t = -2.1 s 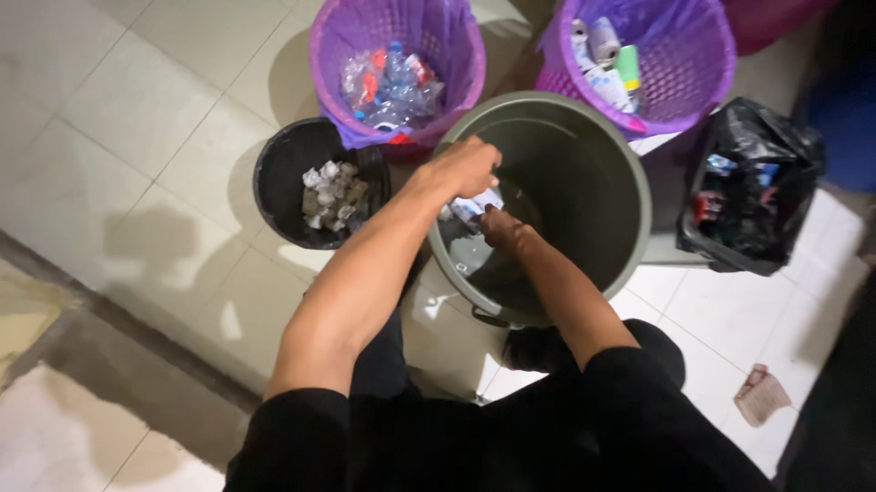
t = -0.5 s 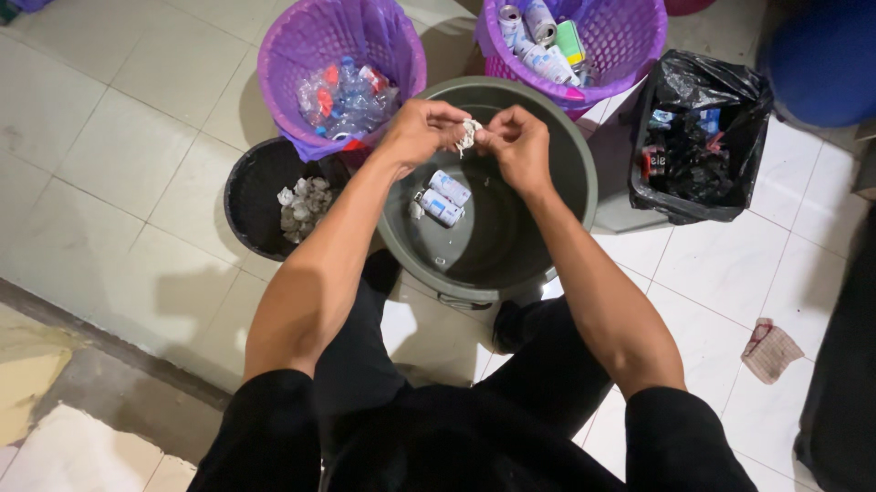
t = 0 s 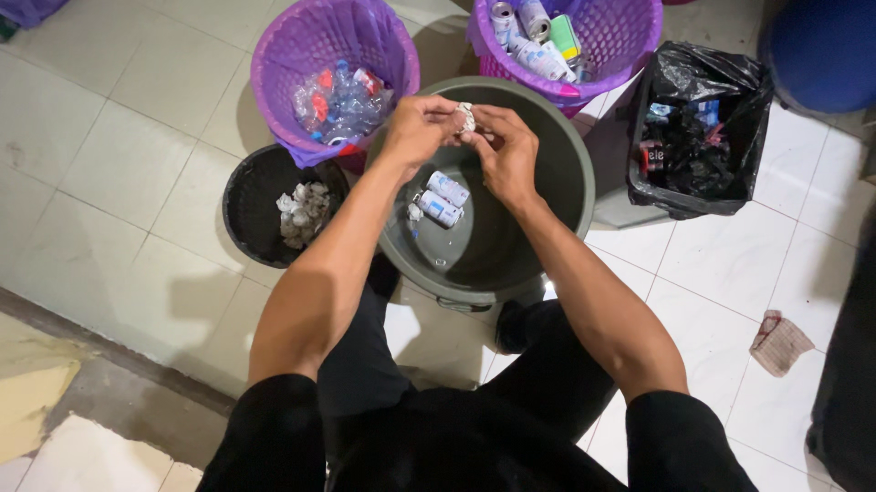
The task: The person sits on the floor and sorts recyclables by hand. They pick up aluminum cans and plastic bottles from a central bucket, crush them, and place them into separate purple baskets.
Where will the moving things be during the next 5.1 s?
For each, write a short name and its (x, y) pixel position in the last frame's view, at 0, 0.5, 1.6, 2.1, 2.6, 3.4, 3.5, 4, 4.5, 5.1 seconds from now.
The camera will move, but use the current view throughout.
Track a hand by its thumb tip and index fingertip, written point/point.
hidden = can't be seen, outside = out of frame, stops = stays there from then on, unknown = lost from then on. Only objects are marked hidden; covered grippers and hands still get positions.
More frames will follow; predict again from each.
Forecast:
crumpled white paper wad: (465, 119) (469, 118) (474, 111) (470, 114) (449, 113) (304, 131) (284, 143) hidden hidden hidden
left hand: (463, 116)/(464, 112) (472, 124)/(474, 109) (477, 115)/(478, 88) (477, 110)/(472, 113) (448, 112)/(450, 104) (307, 134)/(296, 125) (286, 144)/(273, 136) unknown
right hand: (466, 135)/(470, 110) (479, 132)/(477, 119) (482, 112)/(477, 103) (476, 112)/(473, 111) (476, 125)/(471, 115) (464, 191)/(463, 181) (462, 194)/(460, 185) (458, 198)/(453, 187) (460, 217)/(456, 206) (474, 238)/(483, 229)

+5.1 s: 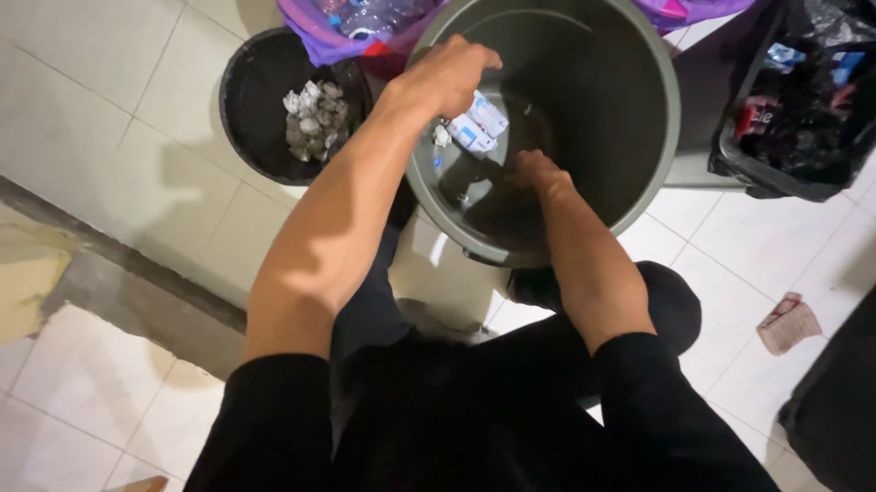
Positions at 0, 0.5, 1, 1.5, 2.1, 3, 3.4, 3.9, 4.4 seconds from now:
white drink can with red logo: (469, 134) (469, 134) (466, 139) (494, 111) (559, 67) (550, 40) (551, 38) (590, 15) outside
left hand: (451, 93)/(494, 63) (481, 92)/(502, 68) (488, 94)/(496, 68) (489, 82)/(495, 51) (538, 40)/outside (537, 5)/outside (541, 15)/outside (508, 2)/outside (514, 21)/outside
right hand: (504, 173)/(514, 163) (466, 166)/(483, 138) (460, 169)/(478, 154) (502, 146)/(497, 137) (565, 90)/(548, 82) (537, 92)/(533, 65) (537, 92)/(538, 66) (613, 28)/(603, 21) outside

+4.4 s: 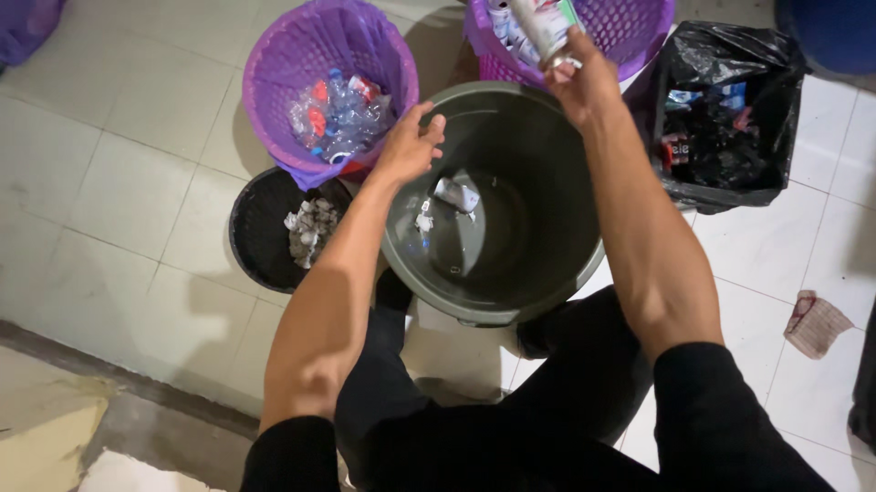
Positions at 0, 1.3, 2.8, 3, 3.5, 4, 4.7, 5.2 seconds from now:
white drink can with red logo: (542, 25) hidden (514, 20) stops
left hand: (443, 120)/(431, 105) (436, 162)/(435, 144) (432, 172)/(431, 152) (433, 171)/(430, 149) (430, 161)/(429, 136) (446, 142)/(451, 111) (485, 125)/(488, 115) (478, 120)/(479, 107)
right hand: (575, 32)/(561, 43) (484, 239)/(487, 233) (451, 221)/(448, 215) (450, 215)/(449, 210) (475, 176)/(472, 171) (491, 119)/(486, 113) (498, 117)/(493, 125) (491, 123)/(489, 128)

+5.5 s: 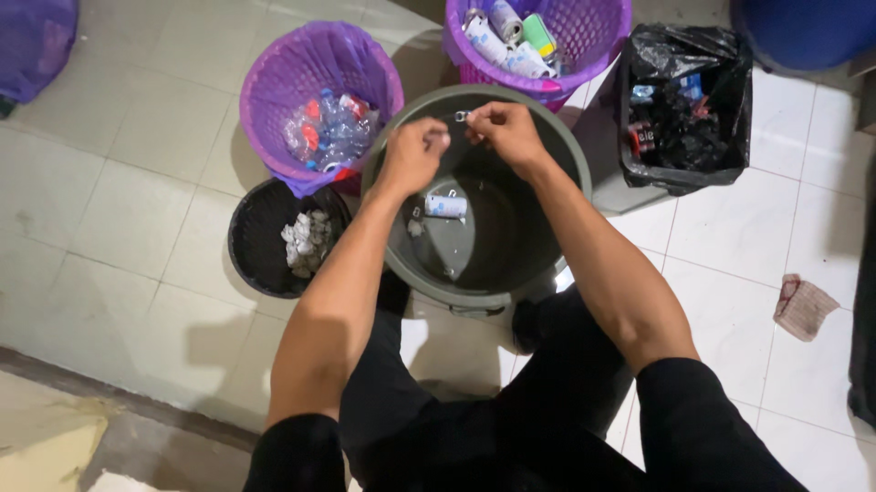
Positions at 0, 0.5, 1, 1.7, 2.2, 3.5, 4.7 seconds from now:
crumpled white paper scrap: (415, 227) (415, 227) (415, 227) (415, 227) hidden (468, 129) (491, 109)
left hand: (447, 139)/(447, 130) (437, 164)/(434, 153) (426, 164)/(424, 155) (437, 178)/(434, 164) (435, 183)/(436, 167) (464, 164)/(462, 105) (492, 105)/(483, 113)
right hand: (472, 118)/(470, 123) (548, 9)/(548, 15) (498, 103)/(505, 114) (474, 244)/(477, 239) (418, 246)/(412, 230) (481, 126)/(485, 122) (492, 110)/(490, 102)

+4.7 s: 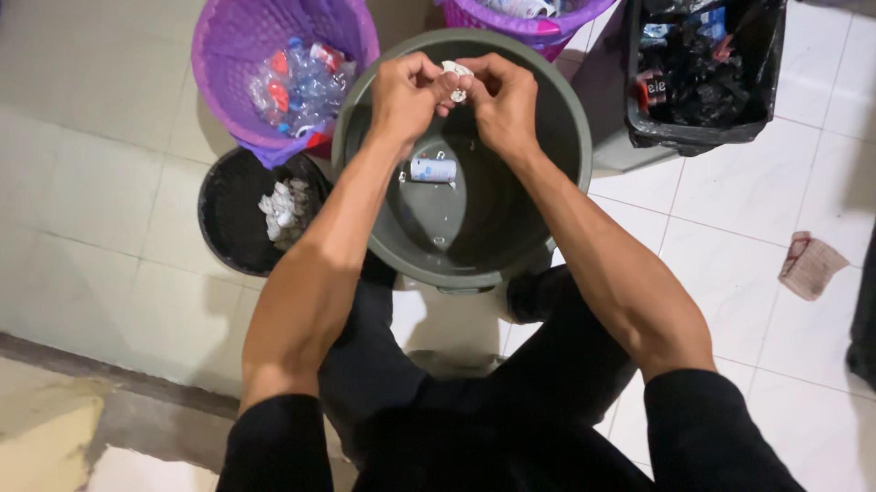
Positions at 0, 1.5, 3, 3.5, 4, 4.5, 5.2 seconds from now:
crumpled white paper scrap: (456, 81) (443, 93) (425, 94) (430, 96) (424, 74) (435, 82) (421, 87)
left hand: (460, 73)/(451, 81) (442, 84)/(448, 68) (425, 72)/(430, 81) (437, 64)/(436, 87) (418, 63)/(434, 64) (438, 66)/(443, 67) (432, 62)/(439, 64)
right hand: (461, 77)/(459, 67) (453, 75)/(457, 81) (442, 91)/(426, 75) (453, 87)/(441, 76) (442, 82)/(433, 61) (440, 80)/(443, 72) (444, 87)/(436, 72)

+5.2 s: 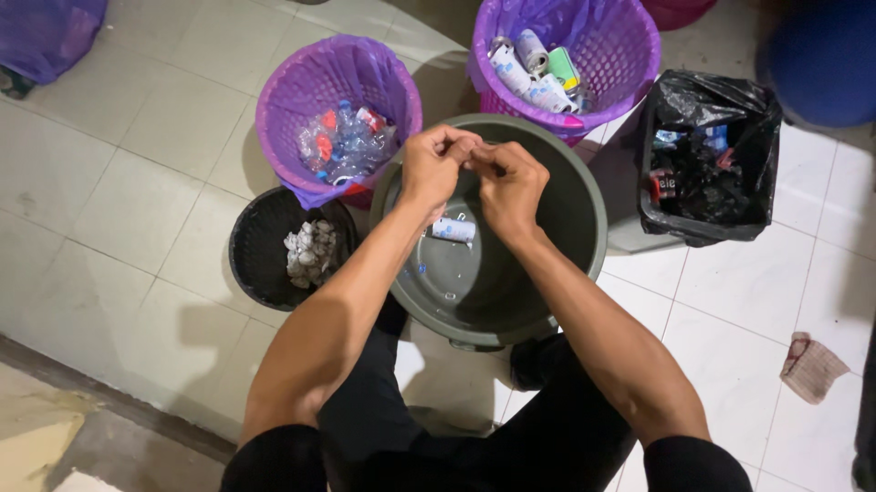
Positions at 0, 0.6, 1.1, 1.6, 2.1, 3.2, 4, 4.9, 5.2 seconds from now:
crumpled white paper scrap: (465, 154) (454, 156) (464, 165) (468, 147) (465, 149) hidden (426, 168) hidden hidden
left hand: (472, 137)/(478, 139) (452, 139)/(456, 145) (463, 143)/(467, 150) (462, 137)/(466, 145) (464, 137)/(466, 142) (462, 136)/(467, 136) (424, 167)/(429, 158) (242, 221)/(228, 212) (268, 215)/(264, 207)
right hand: (481, 158)/(476, 145) (470, 161)/(464, 151) (476, 161)/(476, 156) (468, 158)/(476, 145) (474, 149)/(477, 145) (470, 153)/(468, 145) (466, 203)/(466, 188) (477, 229)/(479, 212) (482, 228)/(485, 213)

